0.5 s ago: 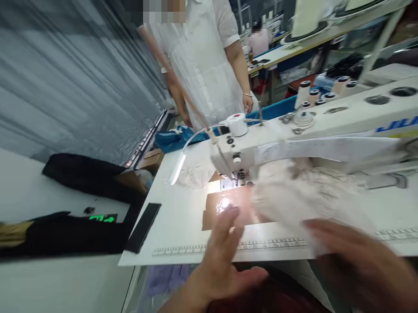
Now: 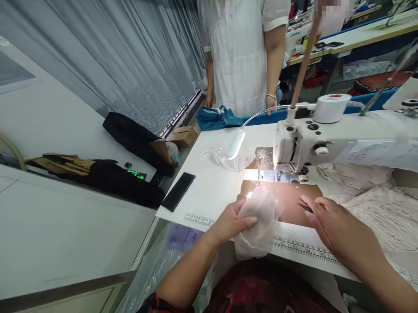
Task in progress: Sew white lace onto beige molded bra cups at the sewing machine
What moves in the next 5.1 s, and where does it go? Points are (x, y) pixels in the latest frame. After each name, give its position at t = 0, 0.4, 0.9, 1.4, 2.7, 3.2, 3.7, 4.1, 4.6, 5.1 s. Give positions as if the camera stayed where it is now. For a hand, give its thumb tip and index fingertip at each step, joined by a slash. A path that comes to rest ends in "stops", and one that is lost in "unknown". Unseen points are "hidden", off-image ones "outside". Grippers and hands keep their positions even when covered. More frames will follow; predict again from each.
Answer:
dark metal thread snips: (307, 207) (325, 218) stops
beige bra cup with white lace: (259, 219) (248, 220) (246, 214) (252, 210) hidden (267, 257) (280, 270) (273, 247) (275, 221) (271, 220)
beige bra cup with white lace: hidden hidden hidden (218, 207) (222, 193) (206, 188) stops
left hand: (260, 223)/(261, 212) (250, 224)/(252, 199) (241, 220)/(240, 203) (215, 200)/(215, 201) (217, 203)/(223, 193) (259, 253)/(264, 245) (269, 270)/(269, 214) (259, 229)/(258, 238) (238, 201)/(261, 207) (252, 235)/(250, 236)
right hand: (309, 213)/(303, 199) (267, 212)/(266, 195) (250, 213)/(252, 215) (256, 207)/(256, 200) unknown

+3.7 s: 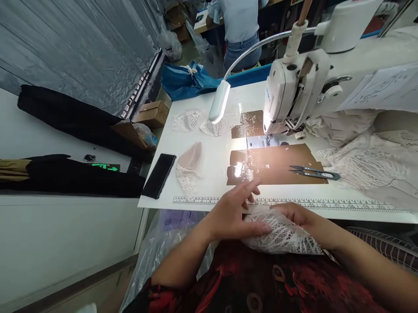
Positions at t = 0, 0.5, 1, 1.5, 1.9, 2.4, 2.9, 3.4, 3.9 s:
beige bra cup with white lace: (282, 233) (271, 212) (271, 187) (267, 186) (255, 212) (254, 204) (262, 206) (243, 180) (245, 150)
left hand: (271, 235)/(265, 181) (257, 198)/(255, 207) (231, 175)/(254, 176) (248, 206)/(247, 207) (257, 215)/(255, 186) (254, 199)/(256, 196) (261, 200)/(262, 197) (236, 163)/(231, 173) (271, 163)/(268, 167)
right hand: (272, 231)/(273, 236) (277, 200)/(269, 184) (284, 185)/(278, 193) (292, 174)/(292, 184) (259, 206)/(263, 210) (256, 194)/(261, 204) (260, 191)/(265, 200) (278, 173)/(276, 175) (278, 157)/(271, 162)

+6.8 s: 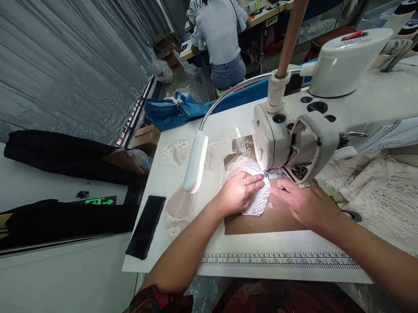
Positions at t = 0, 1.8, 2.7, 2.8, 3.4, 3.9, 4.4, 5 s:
beige bra cup with white lace: (250, 184) (214, 179) (184, 188) (181, 193) stops
beige bra cup with white lace: hidden hidden hidden hidden (289, 303) (289, 292) (273, 275) (287, 295)
left hand: (256, 192)/(267, 184) (174, 211)/(178, 214) (212, 212)/(206, 198) (226, 238)/(218, 202) outside/(277, 247) (254, 281)/(256, 267) (263, 271)/(260, 234) (248, 297)/(240, 241)
right hand: (294, 194)/(275, 191) (271, 216)/(261, 203) unknown

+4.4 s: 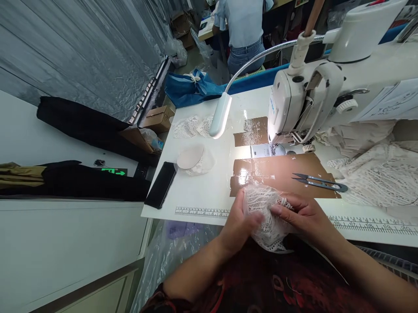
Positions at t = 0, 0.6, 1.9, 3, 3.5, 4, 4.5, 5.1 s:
beige bra cup with white lace: (268, 216) (278, 225) (267, 219) (255, 162) (252, 154) (251, 153) (264, 188) (267, 185)
left hand: (261, 208)/(261, 191) (247, 225)/(245, 188) (263, 186)/(256, 193) (273, 164)/(276, 164) (268, 159)/(273, 154) (262, 155)/(266, 148) (262, 176)/(271, 172) (270, 173)/(270, 157)
right hand: (272, 207)/(272, 215) (274, 220)/(280, 223) (274, 191)/(275, 192) (286, 168)/(276, 166) (291, 164)/(274, 157) (294, 163)/(277, 158) (288, 166)/(275, 165) (288, 167)/(276, 165)

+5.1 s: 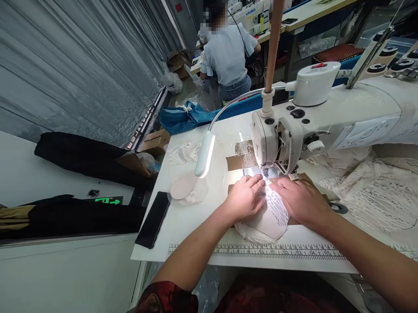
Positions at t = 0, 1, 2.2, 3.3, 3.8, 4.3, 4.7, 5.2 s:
beige bra cup with white lace: (265, 212) (251, 199) (249, 196) (248, 195) (245, 183) (241, 176) (240, 172) (244, 178)
left hand: (266, 199)/(264, 181) (261, 196)/(257, 201) (260, 207)/(271, 203) (260, 206)/(269, 194) (253, 194)/(265, 181) (257, 190)/(267, 184) (252, 183)/(264, 175) (254, 186)/(255, 178)
right hand: (284, 191)/(272, 188) (281, 192)/(272, 190) (295, 214)/(276, 207) (294, 208)/(275, 204) (282, 194)/(273, 195) (284, 189)/(268, 183) (283, 187)/(267, 180) (282, 185)/(266, 180)

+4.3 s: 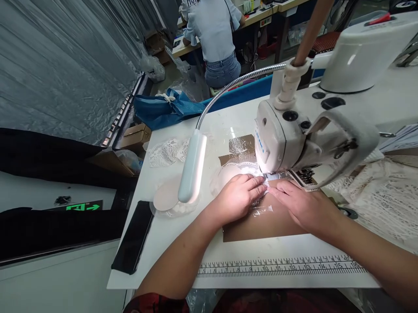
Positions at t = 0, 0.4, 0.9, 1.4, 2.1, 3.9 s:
beige bra cup with white lace: (238, 180) (236, 175) (242, 182) (253, 206) (251, 200) (244, 182)
left hand: (257, 196)/(268, 188) (251, 187)/(264, 177) (254, 192)/(254, 181) (265, 202)/(264, 196) (263, 199)/(263, 189) (263, 200)/(264, 186)
right hand: (289, 195)/(269, 187) (287, 191)/(267, 183) (286, 190)/(267, 184) (288, 192)/(267, 184) (284, 202)/(269, 199) (283, 192)/(264, 181)

